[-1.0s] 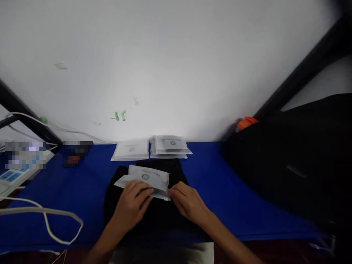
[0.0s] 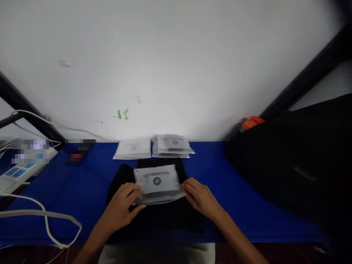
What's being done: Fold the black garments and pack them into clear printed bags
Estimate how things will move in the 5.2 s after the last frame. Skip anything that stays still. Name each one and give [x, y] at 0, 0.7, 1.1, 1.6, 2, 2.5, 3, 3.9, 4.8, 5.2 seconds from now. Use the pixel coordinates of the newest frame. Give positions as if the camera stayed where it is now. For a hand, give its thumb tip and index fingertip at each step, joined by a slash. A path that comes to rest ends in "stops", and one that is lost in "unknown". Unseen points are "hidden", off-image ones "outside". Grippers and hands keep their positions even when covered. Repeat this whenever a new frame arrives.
clear printed plastic bag: [157, 184] [157, 178] [158, 180] [151, 158] [137, 147] stops
black garment: [158, 188] [159, 186] [167, 203] [186, 205] [171, 201] [161, 189] [156, 191] stops
left hand: [142, 202]/[141, 200] [147, 184]/[148, 187] [148, 197]/[153, 196] [132, 168]/[137, 167] [134, 154]/[134, 152] [156, 198]/[158, 167] [129, 190]/[132, 171] [133, 169]/[139, 167] [144, 179]/[144, 165] [143, 181]/[144, 176]
right hand: [186, 189]/[180, 188] [159, 190]/[149, 181] [181, 210]/[165, 202] [195, 208]/[184, 199] [184, 205]/[169, 203] [188, 200]/[164, 186] [193, 192]/[176, 188] [182, 175]/[182, 175] [176, 171]/[177, 171] [175, 180]/[177, 177]

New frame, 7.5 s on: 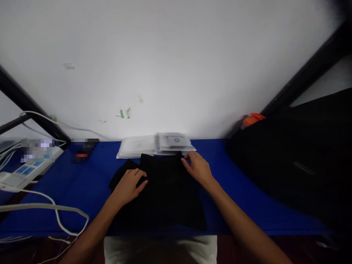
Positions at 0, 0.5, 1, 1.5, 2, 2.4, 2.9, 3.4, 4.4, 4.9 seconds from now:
clear printed plastic bag: [175, 141] [175, 141] [175, 141] [175, 141] [175, 141] [175, 141] [174, 140] [171, 139] [154, 172] [163, 174]
black garment: [162, 188] [160, 191] [156, 196] [158, 200] [157, 195] [161, 192] [164, 196] stops
black garment: [175, 143] [175, 143] [175, 143] [175, 143] [175, 143] [175, 143] [174, 142] [172, 141] [154, 175] [163, 177]
left hand: [145, 180]/[146, 177] [132, 209]/[135, 206] [129, 177]/[124, 170] [125, 167]/[124, 169] [124, 168]/[124, 165] [146, 164]/[145, 165] [152, 178]/[150, 164] [163, 198]/[158, 174] [172, 191]/[172, 191] [144, 179]/[148, 179]
right hand: [182, 160]/[183, 160] [198, 199]/[186, 195] [189, 227]/[191, 229] [189, 168]/[188, 163] [184, 167]/[185, 165] [187, 160]/[185, 161] [186, 153]/[182, 145] [183, 146]/[177, 142] [177, 190]/[172, 191] [192, 184]/[186, 186]

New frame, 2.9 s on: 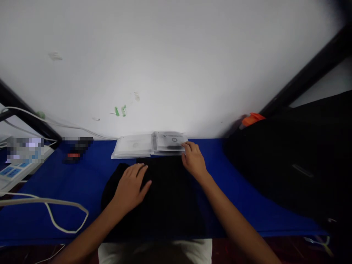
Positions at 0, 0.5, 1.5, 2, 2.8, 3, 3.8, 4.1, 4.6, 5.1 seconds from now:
clear printed plastic bag: [172, 140] [169, 139] [151, 175] [160, 177] [166, 178] [165, 177] [151, 154] [138, 146] [135, 145] [135, 145]
black garment: [172, 142] [169, 141] [151, 178] [160, 181] [166, 183] [166, 183] [197, 207] [179, 203] [165, 188] [160, 191]
left hand: [148, 180]/[146, 165] [160, 201]/[155, 176] [170, 194]/[170, 195] [140, 182]/[144, 182] [155, 182]/[157, 184] [156, 180]/[158, 181] [133, 161]/[139, 159] [129, 145]/[131, 146] [168, 203]/[171, 170] [126, 190]/[138, 174]
right hand: [184, 153]/[180, 145] [181, 146]/[175, 142] [174, 194]/[169, 195] [191, 188]/[184, 189] [165, 202]/[151, 192] [164, 192]/[152, 178] [200, 210]/[186, 194] [191, 206]/[172, 193] [179, 195]/[162, 187] [200, 198]/[183, 192]

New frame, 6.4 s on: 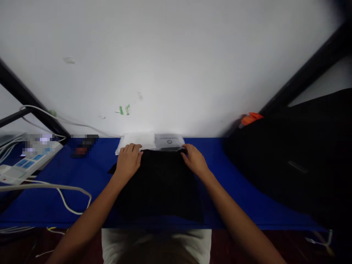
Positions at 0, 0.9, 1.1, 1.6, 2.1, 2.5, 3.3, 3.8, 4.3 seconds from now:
clear printed plastic bag: [169, 142] [169, 142] [169, 142] [169, 142] [169, 142] [169, 142] [182, 139] [161, 180] [157, 179]
black garment: [169, 143] [169, 143] [169, 143] [169, 143] [169, 143] [169, 143] [181, 139] [160, 184] [158, 183]
left hand: [141, 153]/[142, 150] [133, 201]/[134, 201] [132, 186]/[129, 174] [153, 200]/[147, 176] [157, 192]/[150, 171] [158, 194]/[152, 175] [156, 194]/[150, 176] [146, 189]/[147, 183] [154, 190]/[158, 190]
right hand: [183, 153]/[180, 148] [182, 214]/[186, 215] [173, 196]/[174, 196] [169, 196]/[172, 178] [166, 195]/[173, 176] [174, 176]/[175, 172] [183, 142]/[179, 136] [167, 185]/[158, 176] [178, 192]/[172, 194]

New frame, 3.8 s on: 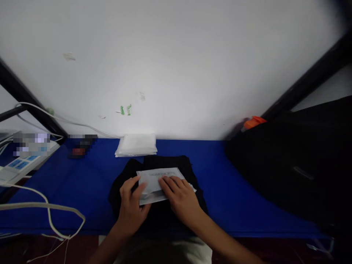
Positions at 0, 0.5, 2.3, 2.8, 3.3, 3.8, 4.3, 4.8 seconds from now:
clear printed plastic bag: [163, 184] [159, 183] [168, 179] [171, 188] [149, 138] [138, 143] stops
black garment: [162, 188] [160, 188] [169, 185] [178, 195] [191, 209] [170, 187] [165, 183] [168, 185]
left hand: [147, 193]/[148, 187] [155, 195]/[160, 195] [160, 188]/[163, 191] [162, 211]/[173, 200] [125, 146]/[131, 139] [167, 197]/[169, 160] [158, 188]/[163, 163] [160, 190]/[164, 169]
right hand: [169, 189]/[159, 180] [181, 198]/[174, 199] [174, 194]/[162, 182] unknown

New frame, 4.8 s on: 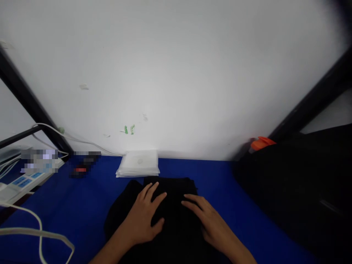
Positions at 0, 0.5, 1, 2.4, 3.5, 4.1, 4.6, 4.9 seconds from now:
black garment: [170, 213] [159, 216] [165, 222] [160, 225] [162, 215] stops
left hand: [161, 220]/[165, 193] [121, 195]/[119, 187] [138, 215]/[148, 208] [145, 223]/[144, 206] [153, 219]/[143, 192] stops
right hand: [203, 220]/[181, 204] [203, 216]/[194, 214] [196, 232]/[183, 207] [179, 233]/[174, 226] [168, 219]/[173, 197] stops

